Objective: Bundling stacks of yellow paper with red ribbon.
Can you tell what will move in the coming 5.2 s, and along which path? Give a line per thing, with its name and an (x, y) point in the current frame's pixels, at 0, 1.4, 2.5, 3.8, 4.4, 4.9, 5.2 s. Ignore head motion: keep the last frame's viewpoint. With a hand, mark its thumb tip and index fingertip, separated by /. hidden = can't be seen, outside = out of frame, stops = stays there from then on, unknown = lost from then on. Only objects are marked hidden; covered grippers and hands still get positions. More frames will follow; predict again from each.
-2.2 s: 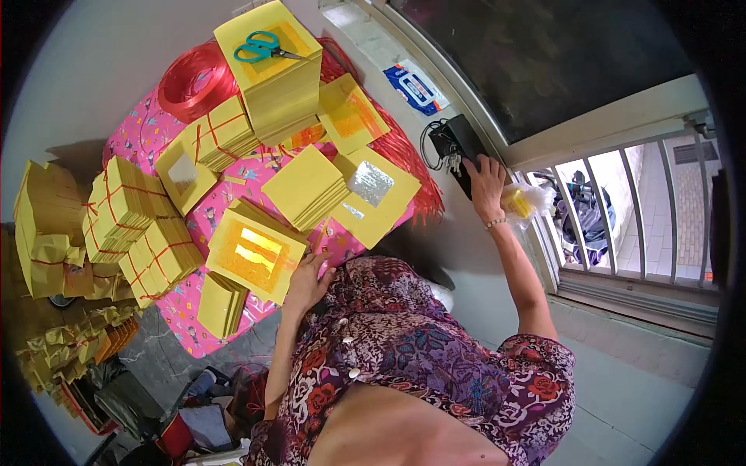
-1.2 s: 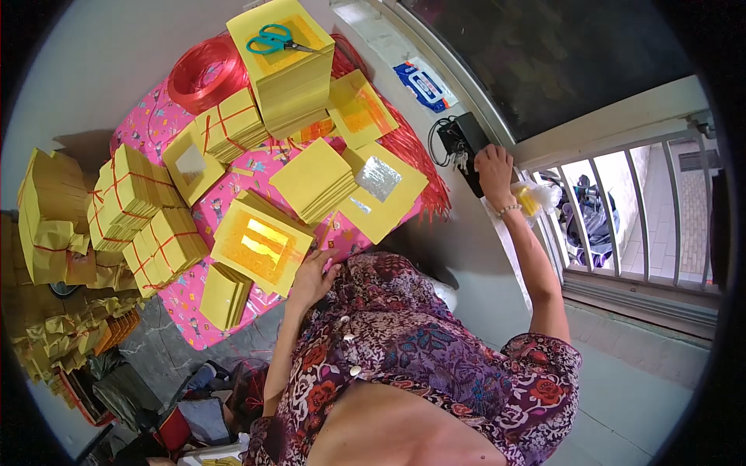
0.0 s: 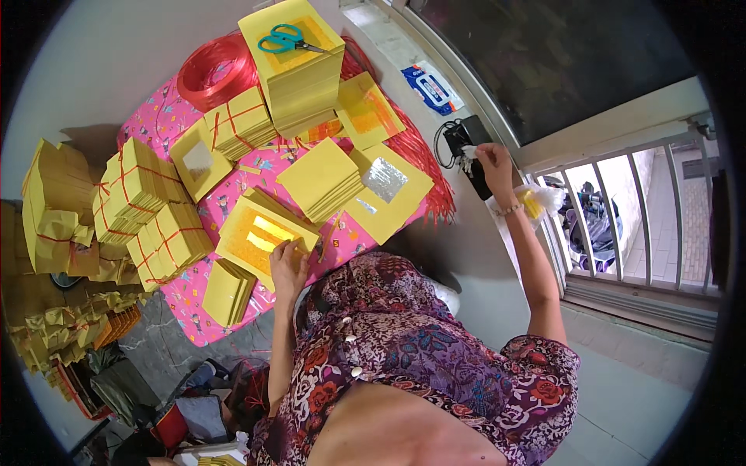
crumpled white tissue: (470, 151) (252, 257) hidden outside outside (397, 461) (408, 433)
left hand: (304, 257)/(296, 241) (245, 267)/(248, 260) outside (274, 258)/(270, 244) (285, 262)/(284, 252) (290, 251)/(289, 242) (285, 251)/(285, 244)
right hand: (482, 152)/(482, 148) (248, 247)/(245, 250) outside outside unknown

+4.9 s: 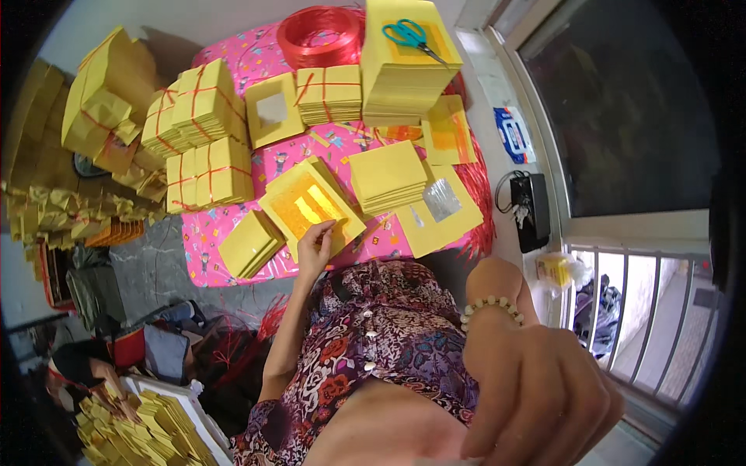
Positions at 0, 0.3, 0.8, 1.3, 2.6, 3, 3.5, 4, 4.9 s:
crumpled white tissue: (455, 463) (475, 435) (487, 218) hidden hidden hidden hidden hidden hidden
left hand: (329, 232)/(331, 223) (324, 230)/(326, 223) (324, 228)/(327, 222) (325, 228)/(326, 222) (334, 261)/(324, 248) (329, 253)/(325, 249) (324, 247)/(322, 249) (323, 247)/(320, 249) (334, 258)/(322, 245)
right hand: outside/(542, 465) outside (488, 216)/(492, 212) (518, 232)/(523, 222) (360, 234)/(353, 228) (356, 231)/(359, 225) (348, 225)/(353, 221) (350, 230)/(352, 223) (356, 229)/(355, 221)

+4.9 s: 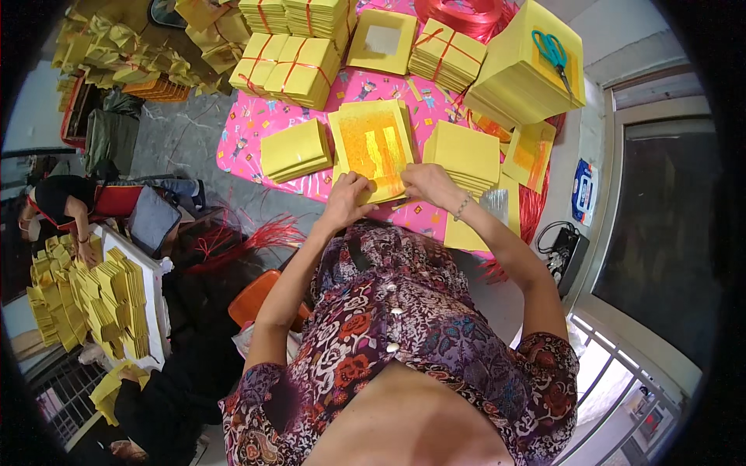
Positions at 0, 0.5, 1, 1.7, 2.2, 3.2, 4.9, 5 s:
yellow paper sheets with striped gold foil: (375, 150) (378, 150) (378, 149) (377, 151) (376, 151) (371, 137) (370, 130) (366, 130)
left hand: (374, 209)/(370, 190) (375, 198)/(368, 193) (376, 196)/(368, 193) (377, 208)/(371, 192) (377, 205)/(370, 192) (376, 183)/(375, 155) (392, 178)/(383, 140) (392, 178)/(381, 141)
right hand: (410, 193)/(413, 185) (410, 198)/(413, 185) (412, 197)/(413, 184) (411, 202)/(411, 185) (408, 195)/(412, 188) (394, 136)/(396, 127) (378, 115)/(373, 103) (382, 120)/(384, 112)

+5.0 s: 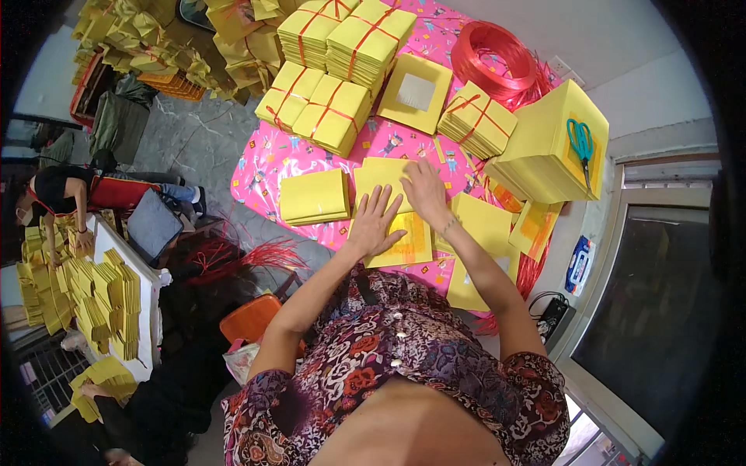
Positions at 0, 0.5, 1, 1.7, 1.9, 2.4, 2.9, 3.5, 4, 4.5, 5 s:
yellow paper sheets with striped gold foil: (387, 182) (397, 183) (395, 182) (395, 179) (390, 175) (320, 184) (316, 193) stops
yellow paper sheets with gold foil square: (409, 241) (409, 241) (409, 241) (409, 241) (409, 241) (409, 241) (409, 241) (409, 241) (413, 233) (411, 234) (403, 210)
left hand: (404, 231)/(399, 195) (405, 235)/(399, 195) (394, 242)/(393, 201) (384, 196)/(373, 173) (374, 176)/(358, 169) (301, 197)/(296, 187) (297, 204)/(281, 196) (295, 201)/(291, 192) (392, 257)/(389, 247) (390, 255)/(387, 252) (403, 245)/(412, 216)
right hand: (405, 178)/(408, 170) (406, 207)/(411, 204) (402, 209)/(408, 205) (405, 204)/(405, 191) (403, 195)/(404, 183) (403, 221)/(402, 204) (414, 247)/(415, 229) (416, 258)/(419, 252) (414, 248)/(419, 245) (412, 247)/(417, 245) (409, 176)/(414, 176)

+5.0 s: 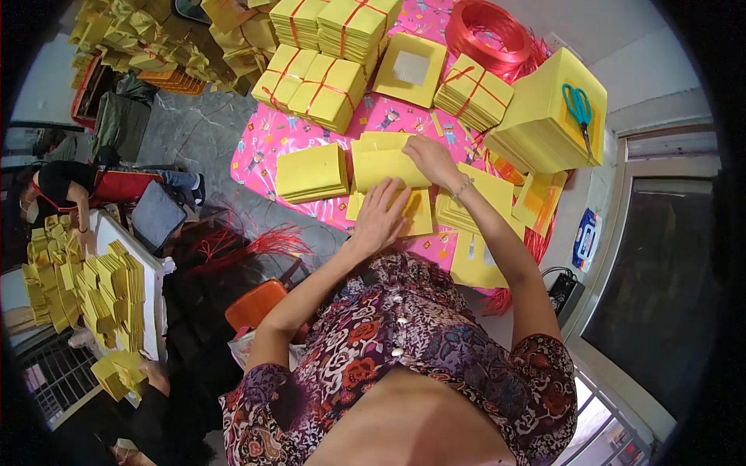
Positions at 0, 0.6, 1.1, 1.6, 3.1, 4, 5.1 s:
yellow paper sheets with gold foil square: (388, 165) (382, 153) (382, 153) (386, 150) (392, 156) (305, 160) (310, 177)
left hand: (403, 220)/(410, 189) (407, 209)/(406, 172) (409, 210)/(406, 173) (412, 218)/(403, 175) (380, 187)/(368, 163) (289, 179)/(281, 167) (305, 194)/(307, 181)
right hand: (405, 150)/(410, 150) (391, 147)/(388, 137) (390, 152)/(386, 142) (409, 172)/(411, 166) (404, 185)/(405, 174) (340, 167)/(347, 145) (339, 183)/(340, 173)

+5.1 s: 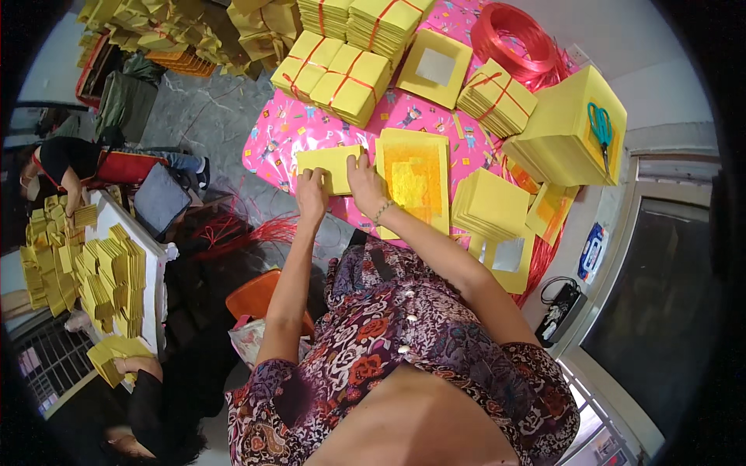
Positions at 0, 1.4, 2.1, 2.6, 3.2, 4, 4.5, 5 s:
yellow paper sheets with gold foil square: (414, 183) (438, 195) (436, 194) (430, 178) (416, 151) (420, 147) (428, 146) (431, 147)
left hand: (320, 184)/(323, 171) (407, 234)/(405, 221) (404, 228)/(401, 225) (417, 224)/(426, 197) (423, 210)/(423, 168) (428, 214)/(420, 169) (427, 217)/(420, 171) (417, 218)/(410, 170)
right hand: (356, 176)/(357, 166) (431, 226)/(434, 222) (429, 222)/(435, 221) (431, 159)/(437, 158) (414, 144)/(413, 134) (412, 146)/(412, 134) (422, 182)/(426, 179) (422, 184)/(425, 178)

